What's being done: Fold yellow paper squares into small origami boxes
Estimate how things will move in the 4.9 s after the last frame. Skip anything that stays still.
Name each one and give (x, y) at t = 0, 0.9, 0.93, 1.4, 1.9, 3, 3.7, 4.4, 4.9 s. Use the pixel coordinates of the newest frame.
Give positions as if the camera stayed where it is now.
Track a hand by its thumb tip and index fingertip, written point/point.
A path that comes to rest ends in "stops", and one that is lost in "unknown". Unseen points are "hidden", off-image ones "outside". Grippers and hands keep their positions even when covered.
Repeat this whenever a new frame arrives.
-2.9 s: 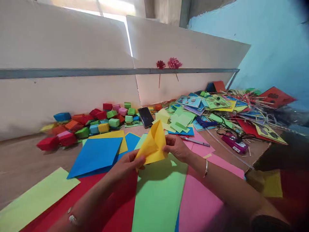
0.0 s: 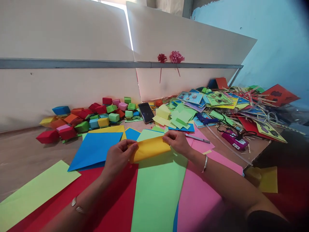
yellow paper square: (151, 148) (154, 160) (154, 160) (155, 157) (156, 156) (152, 162) (159, 156) stops
left hand: (140, 143)/(137, 145) (143, 153)/(141, 157) (143, 153)/(141, 158) (142, 153)/(141, 156) (147, 154)/(150, 158) (158, 153)/(158, 156) (156, 154)/(162, 150) stops
right hand: (163, 138)/(164, 141) (165, 145)/(164, 147) (165, 146)/(164, 148) (167, 144)/(166, 147) (167, 144)/(166, 146) (157, 165)/(161, 157) (159, 186)/(163, 166) (155, 189)/(153, 164) (171, 172)/(177, 163)

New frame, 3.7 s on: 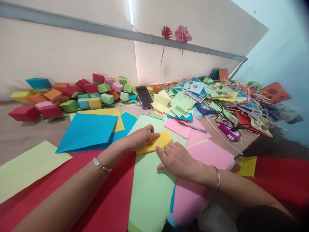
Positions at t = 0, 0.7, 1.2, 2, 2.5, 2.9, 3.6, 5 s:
yellow paper square: (156, 142) (156, 142) (158, 141) (156, 142) (155, 143) (155, 142) (161, 117) (160, 133)
left hand: (154, 140)/(160, 137) (153, 141)/(160, 137) (152, 141)/(160, 137) (152, 141)/(161, 137) (152, 142)/(157, 134) (145, 121)/(145, 121) (147, 119)/(147, 122) (156, 135)/(163, 133)
right hand: (156, 170)/(161, 152) (152, 172)/(151, 149) (168, 158)/(174, 149) (153, 169)/(152, 151) (173, 139)/(176, 140) (163, 138)/(162, 134) (167, 121)/(164, 117) (160, 124)/(156, 122)

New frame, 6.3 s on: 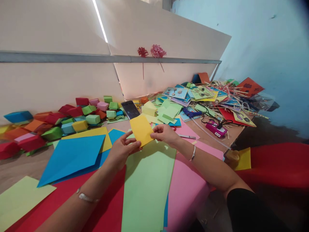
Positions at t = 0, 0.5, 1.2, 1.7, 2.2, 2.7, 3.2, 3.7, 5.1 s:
yellow paper square: (142, 130) (139, 131) (126, 132) (119, 129) (117, 131) (112, 131) (102, 132) (104, 133) (106, 134)
red-handled scissors: (173, 128) (171, 128) (170, 128) (174, 113) (168, 112) (176, 107) (145, 143) (138, 150) (139, 151)
left hand: (143, 141)/(135, 131) (146, 144)/(144, 141) (136, 137)/(132, 139) (134, 134)/(127, 137) (135, 136)/(130, 136) (131, 134)/(128, 134) (124, 132)/(122, 130) (124, 134)/(122, 129) (125, 135)/(123, 131)
right hand: (149, 136)/(153, 135) (149, 136)/(152, 135) (173, 127)/(174, 126) (178, 116)/(178, 116) (168, 124)/(168, 107) (166, 122)/(167, 114) (136, 150)/(142, 136) (134, 162)/(139, 142) (134, 162)/(140, 141)

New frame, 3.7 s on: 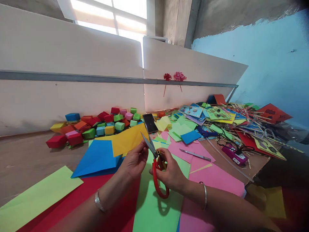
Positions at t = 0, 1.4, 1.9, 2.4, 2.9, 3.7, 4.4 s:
left hand: (144, 143)/(144, 139) (145, 145)/(145, 141) (145, 144)/(146, 140) (145, 144)/(146, 140) (145, 144)/(146, 141) (145, 145)/(146, 142) (146, 146)/(147, 144)
right hand: (149, 172)/(155, 153) (150, 172)/(156, 152) (149, 172)/(155, 154) (149, 172)/(155, 154) (149, 169)/(155, 154) (153, 166)/(157, 152) (153, 165)/(157, 152)

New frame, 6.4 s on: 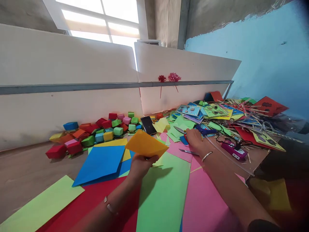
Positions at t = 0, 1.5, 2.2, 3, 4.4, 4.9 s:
yellow paper square: (146, 145) (158, 152) (157, 141) (143, 150) hidden (146, 161)
small pale yellow-green paper piece: hidden (164, 161) (164, 161) (176, 144) (182, 149) (182, 149)
left hand: (158, 158)/(154, 157) (152, 151)/(148, 151) (155, 150)/(150, 147) (139, 160)/(135, 157) unknown

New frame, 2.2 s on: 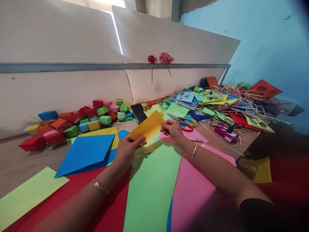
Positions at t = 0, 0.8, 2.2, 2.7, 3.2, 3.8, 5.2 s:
yellow paper square: (147, 128) (132, 137) hidden (135, 147) (134, 141) (137, 140) (146, 148)
small pale yellow-green paper piece: (153, 143) (167, 129) (173, 133) stops
left hand: (145, 136)/(141, 134) (128, 147)/(124, 145) unknown
right hand: (161, 120)/(163, 126) (173, 120)/(172, 121) (145, 152)/(131, 152) (152, 144)/(149, 148) (152, 137)/(157, 140) (151, 136)/(156, 136) (153, 138)/(156, 138)

